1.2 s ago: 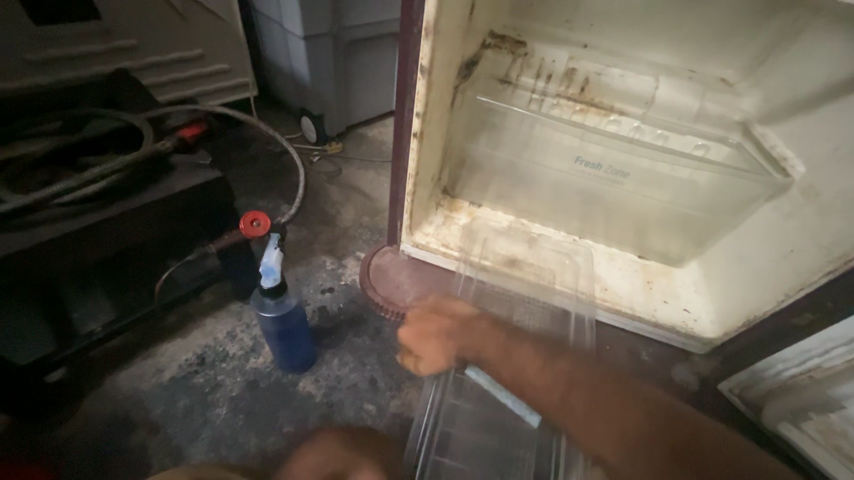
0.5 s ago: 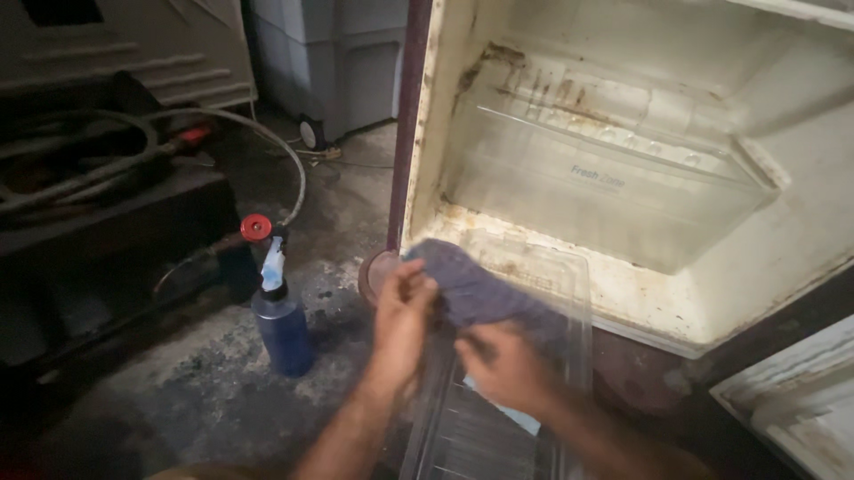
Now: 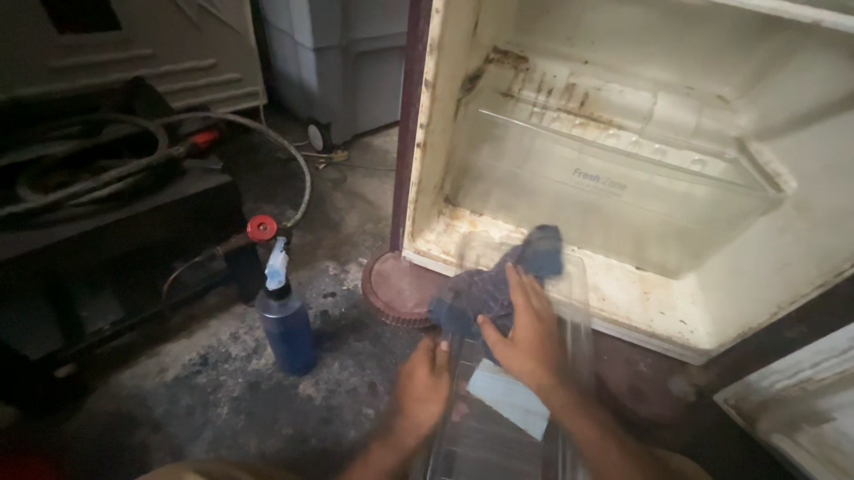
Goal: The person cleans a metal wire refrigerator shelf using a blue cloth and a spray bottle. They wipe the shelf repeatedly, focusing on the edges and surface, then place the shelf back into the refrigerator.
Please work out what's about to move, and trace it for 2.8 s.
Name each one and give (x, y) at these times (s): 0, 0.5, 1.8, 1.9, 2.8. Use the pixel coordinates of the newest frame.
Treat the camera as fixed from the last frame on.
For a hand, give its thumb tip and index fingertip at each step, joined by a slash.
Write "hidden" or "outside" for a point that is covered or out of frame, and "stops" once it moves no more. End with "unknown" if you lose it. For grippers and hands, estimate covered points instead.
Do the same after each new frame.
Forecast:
blue cloth: (494, 288) (445, 280) (432, 295) (432, 281) (498, 264)
left hand: (442, 345)/(444, 360) (467, 374)/(433, 365) (472, 381)/(436, 374) (472, 381)/(437, 377) (479, 381)/(442, 377)
right hand: (483, 317)/(512, 266) (464, 305)/(456, 255) (453, 325)/(442, 278) (445, 309)/(442, 259) (510, 290)/(521, 243)

